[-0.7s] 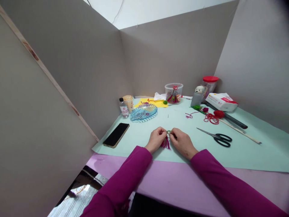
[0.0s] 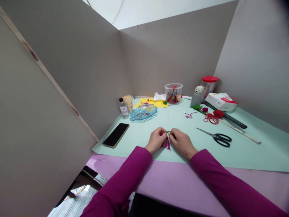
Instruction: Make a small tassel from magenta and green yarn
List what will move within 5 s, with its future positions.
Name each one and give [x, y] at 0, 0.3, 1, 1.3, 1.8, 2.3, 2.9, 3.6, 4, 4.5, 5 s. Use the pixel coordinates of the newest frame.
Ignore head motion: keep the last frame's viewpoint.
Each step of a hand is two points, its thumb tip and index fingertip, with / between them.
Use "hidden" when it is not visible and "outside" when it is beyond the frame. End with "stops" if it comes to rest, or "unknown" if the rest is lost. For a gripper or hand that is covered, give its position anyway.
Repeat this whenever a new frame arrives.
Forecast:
right hand: [171, 135]/[171, 138] [171, 135]/[171, 137] [185, 125]/[185, 127] [171, 135]/[171, 138] [173, 133]/[172, 135] [175, 131]/[175, 133] [176, 131]/[173, 130] [174, 132]/[173, 134] [175, 132]/[172, 133] stops

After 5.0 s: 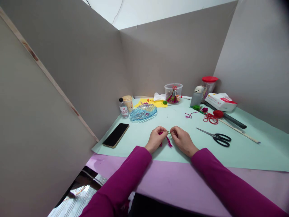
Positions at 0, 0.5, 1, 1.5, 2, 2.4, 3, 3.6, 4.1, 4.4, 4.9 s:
right hand: [173, 133]/[171, 134] [173, 131]/[173, 132] [171, 134]/[172, 137] [170, 134]/[171, 136] [170, 133]/[171, 135] [172, 132]/[172, 134] [172, 132]/[171, 134] [183, 125]/[182, 127] [169, 131]/[170, 134] [172, 130]/[172, 132] [181, 126]/[180, 125]

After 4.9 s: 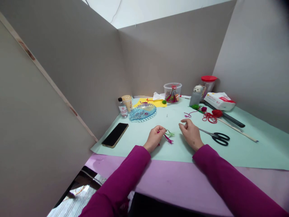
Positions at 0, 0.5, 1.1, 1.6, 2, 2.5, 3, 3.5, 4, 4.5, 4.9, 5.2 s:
right hand: [180, 126]/[179, 125] [171, 132]/[175, 134] [174, 129]/[178, 131] [174, 127]/[178, 132] [171, 131]/[174, 134] [172, 131]/[172, 134] [172, 132]/[172, 135] [174, 130]/[175, 133] [175, 128]/[175, 129] [171, 134]/[170, 137] stops

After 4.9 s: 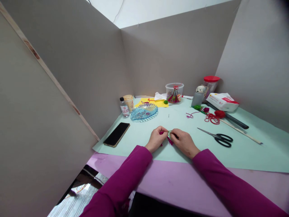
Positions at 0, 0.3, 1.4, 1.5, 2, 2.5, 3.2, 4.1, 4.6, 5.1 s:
magenta and green yarn tassel: [169, 137] [169, 137] [168, 136] [168, 136] [169, 137] [168, 137] [168, 137] [160, 132] [163, 134] [167, 128]
left hand: [168, 133]/[167, 133] [167, 134]/[167, 133] [169, 132]/[167, 131] [169, 132]/[167, 131] [168, 133]/[167, 134] [168, 133]/[167, 133] [168, 131]/[168, 133] [160, 125]/[161, 123] [164, 127]/[166, 123] [170, 129]/[168, 127]
right hand: [172, 135]/[171, 138] [172, 135]/[171, 138] [172, 132]/[171, 134] [172, 132]/[170, 134] [172, 132]/[170, 134] [172, 133]/[171, 135] [173, 131]/[172, 134] [173, 131]/[172, 136] [165, 139]/[167, 139] [169, 134]/[171, 132]

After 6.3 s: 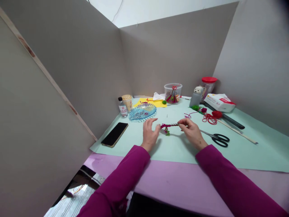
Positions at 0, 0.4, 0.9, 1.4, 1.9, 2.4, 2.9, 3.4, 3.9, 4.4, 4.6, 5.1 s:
magenta and green yarn tassel: [166, 127] [166, 126] [169, 128] [165, 121] [161, 125] [157, 120] [158, 115] [158, 110] [162, 113] stops
metal tweezers: [189, 126] [189, 126] [189, 126] [179, 124] [171, 124] [162, 125] [163, 116] [171, 117] [168, 112] stops
left hand: [159, 126]/[158, 121] [159, 130]/[164, 130] [167, 130]/[169, 128] [163, 117]/[160, 119] [159, 118]/[157, 120] [156, 114]/[153, 116] [156, 109]/[154, 111] [158, 104]/[155, 106] [162, 105]/[159, 108] stops
right hand: [179, 124]/[179, 124] [182, 122]/[180, 123] [175, 128]/[169, 128] [183, 121]/[184, 121] [172, 123]/[169, 124] [163, 127]/[161, 128] [164, 117]/[162, 118] [173, 119]/[171, 120] [168, 114]/[166, 116] stops

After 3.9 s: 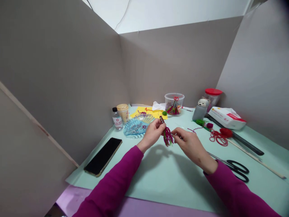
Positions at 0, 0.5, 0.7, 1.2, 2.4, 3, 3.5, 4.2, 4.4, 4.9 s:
left hand: [167, 124]/[163, 127] [168, 125]/[163, 127] [167, 125]/[164, 127] [168, 125]/[164, 128] [165, 124]/[164, 125] [164, 123]/[162, 125] [160, 123]/[159, 123] [163, 124]/[161, 124] stops
right hand: [175, 136]/[171, 138] [175, 135]/[171, 137] [175, 135]/[172, 137] [175, 136]/[172, 137] [177, 139]/[175, 139] [178, 139]/[175, 138] [181, 139]/[179, 138] [176, 137]/[175, 138] stops

